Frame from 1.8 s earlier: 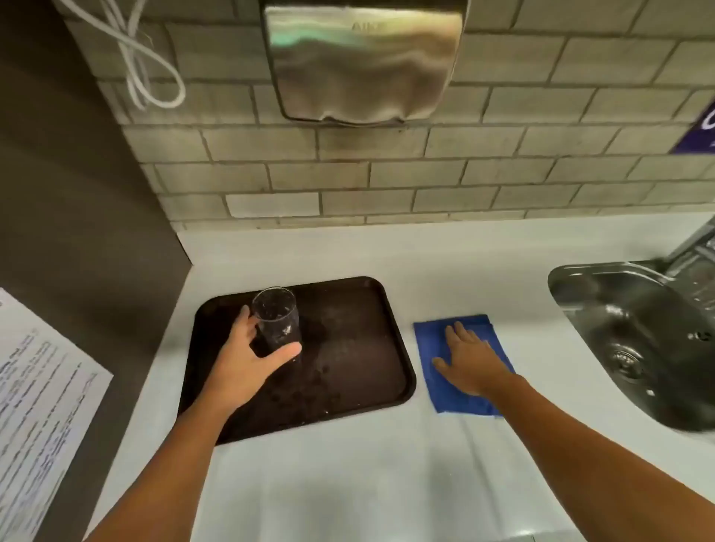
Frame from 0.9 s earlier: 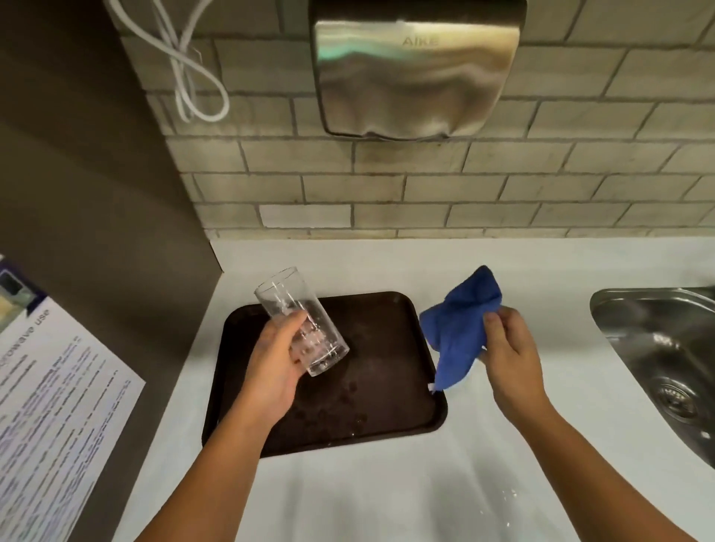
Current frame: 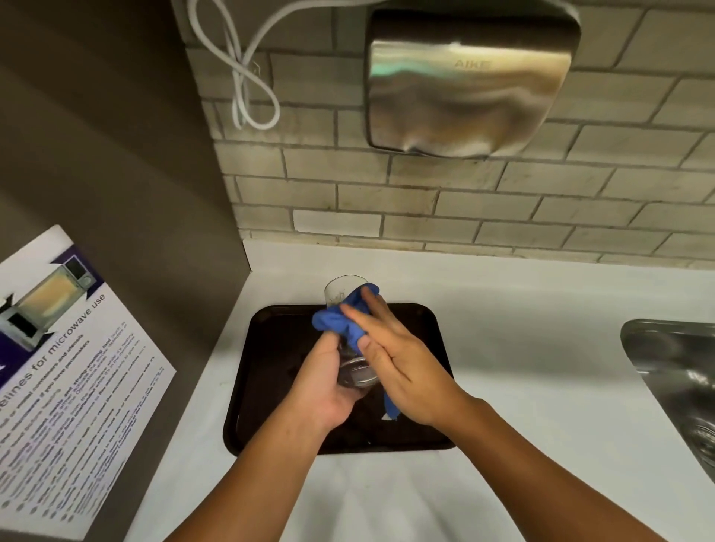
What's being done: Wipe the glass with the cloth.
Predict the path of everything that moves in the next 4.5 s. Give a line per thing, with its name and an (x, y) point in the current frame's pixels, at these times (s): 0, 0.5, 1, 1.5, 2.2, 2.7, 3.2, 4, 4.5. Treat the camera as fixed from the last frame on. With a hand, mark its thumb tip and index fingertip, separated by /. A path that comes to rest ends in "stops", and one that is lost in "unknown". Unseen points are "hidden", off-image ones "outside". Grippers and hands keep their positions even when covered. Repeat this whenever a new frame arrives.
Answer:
clear drinking glass: (352, 333) (361, 322) (356, 315) (357, 324) (360, 332) (364, 328) (363, 315) (342, 317) (351, 309)
blue cloth: (353, 322) (375, 333) (384, 340) (370, 333) (361, 288) (369, 298) (394, 346) (376, 356) (378, 380)
left hand: (347, 312)/(374, 309) (363, 294)/(378, 302) (362, 290)/(364, 299) (368, 302)/(371, 309) (374, 310)/(359, 304) (381, 318)/(364, 308) (366, 290)/(377, 305) (353, 291)/(373, 305) (350, 283)/(361, 300)
right hand: (364, 338)/(345, 303) (381, 321)/(377, 285) (386, 319)/(380, 284) (378, 324)/(371, 290) (387, 314)/(364, 281) (393, 330)/(364, 305) (399, 321)/(386, 283) (380, 344)/(355, 306) (385, 325)/(359, 311)

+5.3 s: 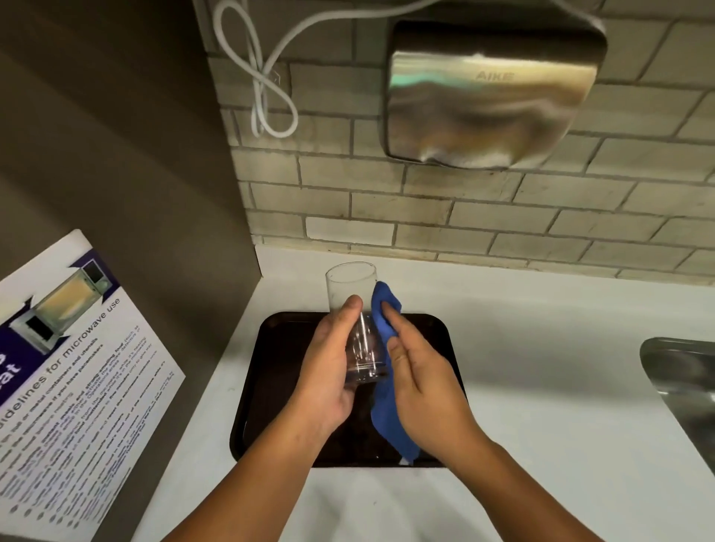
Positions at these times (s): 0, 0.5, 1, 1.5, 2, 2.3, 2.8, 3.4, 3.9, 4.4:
clear drinking glass: (357, 323) (362, 333) (365, 325) (355, 313) (370, 326) (363, 313) (343, 317) (349, 350) (347, 333) (336, 336)
blue cloth: (387, 378) (391, 342) (396, 359) (379, 358) (396, 357) (391, 357) (373, 366) (355, 345) (385, 357) (381, 388)
left hand: (362, 300)/(369, 307) (377, 318)/(364, 307) (367, 300)/(373, 309) (354, 284)/(379, 299) (368, 300)/(384, 307) (370, 291)/(371, 297) (344, 291)/(372, 309) (345, 315)/(376, 320) (348, 299)/(380, 315) (339, 310)/(366, 327)
right hand: (395, 342)/(388, 305) (404, 317)/(402, 276) (399, 322)/(392, 275) (384, 331)/(369, 292) (398, 315)/(388, 285) (395, 319)/(381, 292) (383, 341)/(359, 313) (388, 373)/(361, 329) (392, 335)/(389, 290) (384, 352)/(368, 328)

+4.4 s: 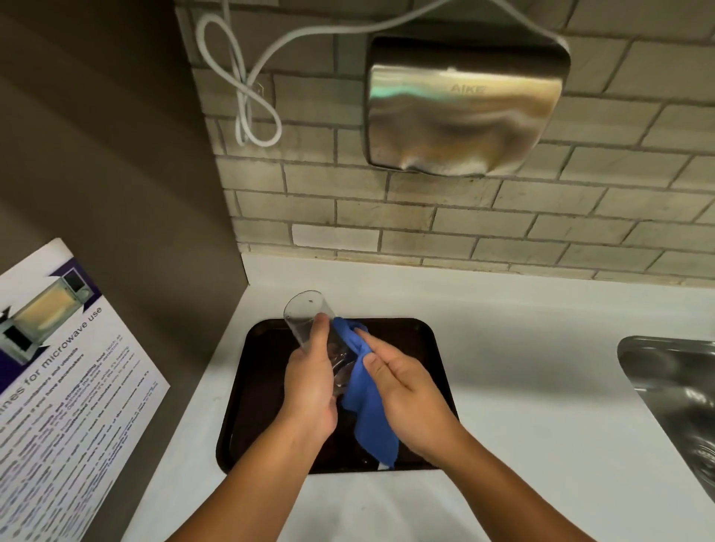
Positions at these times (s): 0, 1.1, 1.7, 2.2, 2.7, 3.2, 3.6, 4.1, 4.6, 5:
clear drinking glass: (322, 341) (350, 340) (349, 328) (348, 318) (334, 312) (345, 311) (339, 313) (354, 320) (355, 326) (362, 318)
blue cloth: (366, 391) (383, 370) (376, 359) (375, 352) (366, 361) (370, 368) (362, 367) (376, 355) stops
left hand: (325, 315)/(351, 331) (370, 347)/(344, 306) (368, 323)/(344, 299) (357, 305)/(349, 309) (354, 293)/(350, 301) (359, 292)/(353, 306) (339, 298)/(358, 312) (334, 304)/(365, 316) (374, 316)/(360, 327) (368, 317)/(370, 317)
right hand: (369, 355)/(354, 332) (399, 327)/(384, 298) (390, 320)/(385, 289) (380, 321)/(372, 291) (371, 329)/(355, 307) (377, 330)/(365, 306) (372, 337)/(365, 305) (384, 312)/(382, 280) (378, 318)/(379, 288) (390, 305)/(381, 285)

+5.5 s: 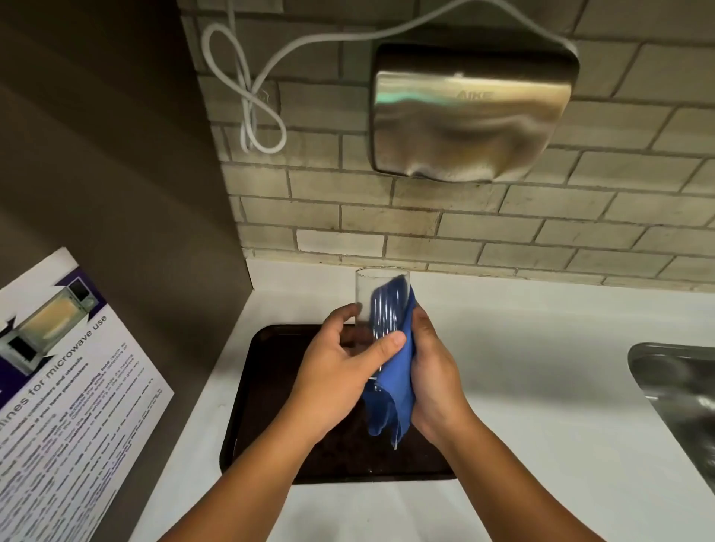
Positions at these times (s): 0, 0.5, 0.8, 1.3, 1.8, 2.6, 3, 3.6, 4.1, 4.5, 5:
clear drinking glass: (382, 326) (376, 325) (382, 320) (355, 317) (356, 328) (355, 339) (362, 344) (354, 345) (368, 316) (363, 316) (362, 361)
blue cloth: (393, 367) (389, 362) (390, 357) (375, 359) (382, 335) (383, 365) (391, 372) (385, 373) (379, 397) (388, 383) (406, 362)
left hand: (395, 331)/(370, 301) (390, 338)/(365, 296) (392, 340)/(361, 292) (369, 312)/(366, 306) (372, 321)/(365, 312) (343, 311)/(370, 327) (381, 331)/(386, 338) (384, 335)/(377, 336) (395, 319)/(368, 292) (385, 320)/(365, 301) (381, 369)/(364, 340)
right hand: (418, 310)/(380, 311) (414, 317)/(389, 302) (415, 311)/(383, 310) (386, 328)/(377, 293) (386, 303)/(382, 267) (383, 319)/(379, 292) (386, 331)/(380, 305) (378, 324)/(372, 299) (398, 324)/(364, 333) (408, 329)/(377, 320) (422, 330)/(403, 314)

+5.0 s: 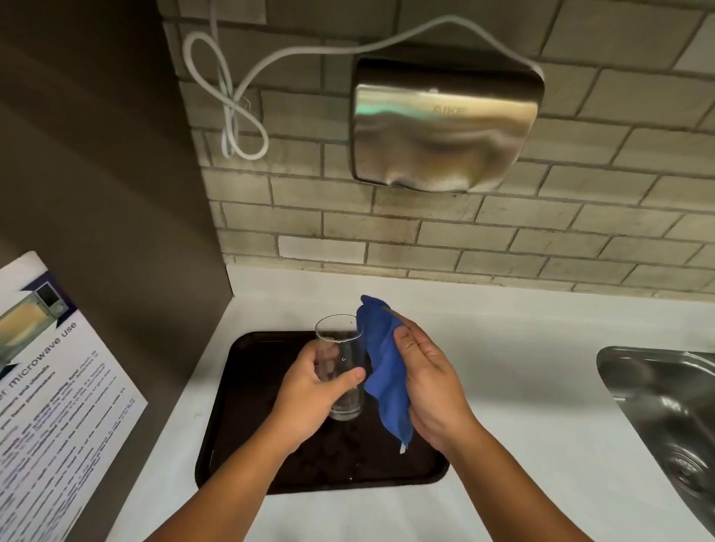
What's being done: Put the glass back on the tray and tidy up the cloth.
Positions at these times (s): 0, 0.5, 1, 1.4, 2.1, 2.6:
clear drinking glass: (342, 367) (328, 360) stops
blue cloth: (385, 367) (409, 416) (411, 407) (418, 391) (499, 426) (514, 437)
left hand: (361, 375)/(344, 346) (349, 380)/(321, 348) (338, 406)/(340, 397) (391, 364)/(409, 365) (454, 389)/(457, 401) (484, 410)/(461, 396)
right hand: (400, 335)/(382, 320) (433, 367)/(414, 359) (432, 352)/(410, 344) (425, 353)/(439, 356) (551, 393)/(552, 402) (558, 412)/(560, 422)

